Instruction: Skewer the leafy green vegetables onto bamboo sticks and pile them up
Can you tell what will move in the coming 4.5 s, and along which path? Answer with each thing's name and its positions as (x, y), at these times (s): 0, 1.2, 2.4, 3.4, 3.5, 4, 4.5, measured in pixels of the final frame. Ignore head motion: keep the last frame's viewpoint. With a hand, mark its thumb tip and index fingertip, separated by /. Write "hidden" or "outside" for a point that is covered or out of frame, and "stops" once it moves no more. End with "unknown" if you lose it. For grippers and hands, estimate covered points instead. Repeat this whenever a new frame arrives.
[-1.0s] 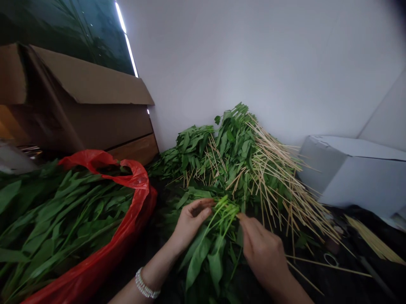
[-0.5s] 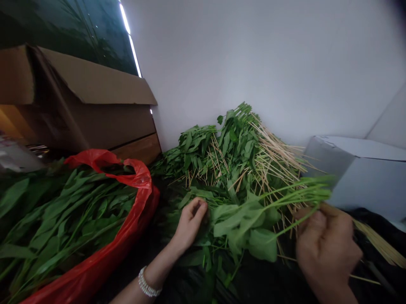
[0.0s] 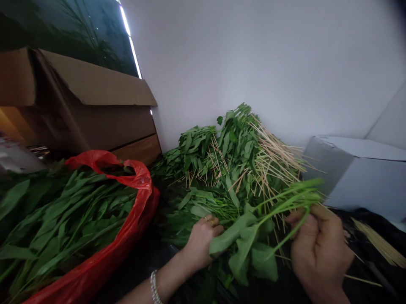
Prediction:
bamboo skewer with leafy greens: hidden (221, 228) (221, 229) (252, 247) (247, 251) (241, 242) (221, 230)
leafy green sprig: (217, 230) (201, 245) (199, 246) hidden hidden hidden hidden
leafy green sprig: hidden hidden hidden hidden hidden (209, 226) (199, 236)
left hand: (228, 242)/(222, 243) (209, 207)/(209, 202) (214, 213)/(212, 212) (212, 210)/(212, 214) (221, 222)/(213, 226) (215, 212)/(214, 214) (214, 217)/(215, 205)

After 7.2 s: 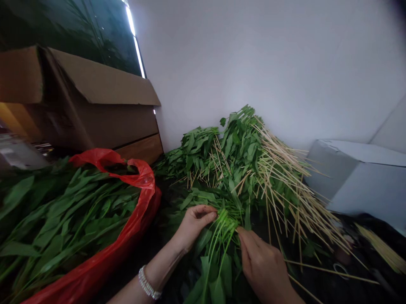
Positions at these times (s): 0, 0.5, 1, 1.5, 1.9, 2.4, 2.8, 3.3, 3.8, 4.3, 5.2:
bamboo skewer with leafy greens: (222, 232) (222, 232) (200, 211) (216, 178) (197, 149) (194, 129) (198, 133) (203, 139) stops
bamboo skewer: (330, 271) (330, 271) (330, 271) (330, 271) (330, 271) (330, 271) (330, 271) (330, 271) (307, 263) (299, 242) (280, 227)
leafy green sprig: hidden hidden hidden hidden hidden hidden hidden hidden hidden (226, 230) (219, 219)
left hand: (218, 215)/(217, 213) (218, 217)/(219, 212) (203, 203)/(204, 205) (219, 237)/(221, 223) (220, 237)/(223, 224) (218, 232)/(222, 225) (218, 229)/(222, 224) (223, 228)/(226, 224) (221, 217)/(223, 217) (226, 232)/(230, 231) (211, 212)/(214, 205)
right hand: (245, 240)/(236, 231) (245, 241)/(234, 231) (249, 234)/(244, 224) (269, 213)/(266, 207) (252, 172)/(245, 166) (207, 143)/(210, 138) unknown

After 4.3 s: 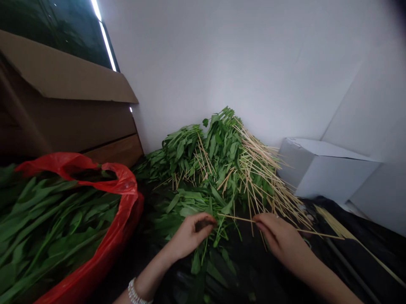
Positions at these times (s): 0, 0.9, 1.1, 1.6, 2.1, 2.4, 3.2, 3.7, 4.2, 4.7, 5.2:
bamboo skewer: (276, 225) (261, 215) (247, 213) (248, 229) (248, 228) (247, 229) (246, 233) (247, 237) (262, 219) (263, 225) (252, 228)
leafy green sprig: (214, 226) (207, 217) (207, 217) (201, 240) (202, 239) (202, 239) (202, 241) (203, 242) (233, 234) (234, 233) (223, 231)
leafy green sprig: hidden hidden hidden hidden hidden hidden hidden hidden hidden (201, 257) (197, 223)
left hand: (214, 229)/(218, 227) (199, 211)/(202, 204) (197, 207)/(201, 197) (198, 206)/(201, 202) (196, 204)/(198, 202) (198, 206)/(198, 203) (201, 209)/(202, 210) (203, 211)/(204, 214) (209, 233)/(215, 232) (201, 264)/(210, 261) (194, 206)/(197, 202)
right hand: (260, 225)/(253, 225) (247, 211)/(241, 205) (236, 212)/(228, 204) (231, 226)/(223, 217) (234, 224)/(226, 216) (234, 225)/(225, 217) (234, 230)/(223, 221) (231, 230)/(221, 226) (249, 212)/(245, 210) (248, 212)/(245, 212) (240, 220)/(235, 216)

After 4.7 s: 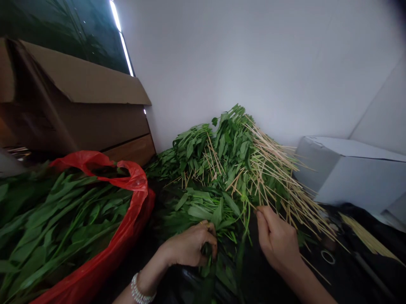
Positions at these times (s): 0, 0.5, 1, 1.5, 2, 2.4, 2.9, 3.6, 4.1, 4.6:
bamboo skewer: (276, 231) (263, 233) (258, 236) (258, 236) (258, 238) (257, 238) (257, 237) (257, 239) (256, 241) (277, 231)
leafy green sprig: (243, 236) (231, 234) (213, 247) (216, 247) (214, 250) (214, 250) (214, 248) (215, 248) (214, 250) (239, 235)
leafy green sprig: (208, 258) (204, 223) (206, 224) (208, 228) (206, 227) (206, 227) (206, 225) (208, 224) (208, 227) (220, 233)
left hand: (208, 264)/(217, 262) (201, 206)/(205, 202) (204, 205)/(207, 201) (211, 211)/(213, 209) (205, 204)/(207, 203) (205, 206)/(206, 203) (205, 206)/(205, 203) (207, 207)/(206, 204) (210, 211)/(209, 210) (206, 210)/(210, 218)
right hand: (259, 216)/(255, 215) (249, 223)/(244, 219) (240, 230)/(232, 222) (243, 229)/(234, 220) (240, 230)/(232, 221) (240, 230)/(231, 221) (240, 230)/(231, 221) (240, 230)/(231, 223) (239, 233)/(229, 224) (262, 222)/(258, 228)

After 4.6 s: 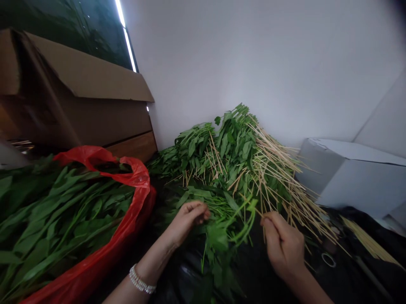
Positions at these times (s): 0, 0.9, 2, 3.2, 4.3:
bamboo skewer: (279, 231) (270, 234) (260, 240) stops
leafy green sprig: (240, 235) (231, 234) hidden hidden hidden
leafy green sprig: hidden (209, 238) (199, 244) stops
left hand: (207, 209)/(211, 217) (204, 208)/(206, 204) (207, 209)/(205, 205) (208, 210)/(206, 206) (210, 212)/(206, 209)
right hand: (264, 222)/(260, 228) (255, 227)/(249, 226) (241, 231)/(233, 226) stops

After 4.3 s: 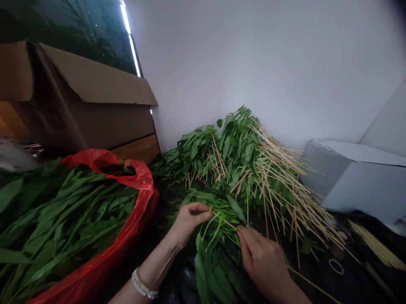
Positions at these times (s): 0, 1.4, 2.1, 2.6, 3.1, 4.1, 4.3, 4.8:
leafy green sprig: hidden hidden hidden (208, 225) (190, 230) (192, 237) (192, 237) (195, 235)
left hand: (212, 214)/(209, 211) (223, 231)/(225, 232) (220, 235)/(224, 232) (218, 231)/(219, 231) (202, 200)/(200, 200) (212, 209)/(213, 206) stops
right hand: (243, 236)/(235, 231) (249, 238)/(249, 248) (248, 236)/(248, 244) (247, 236)/(246, 241) (245, 236)/(247, 244) (243, 233)/(240, 236) stops

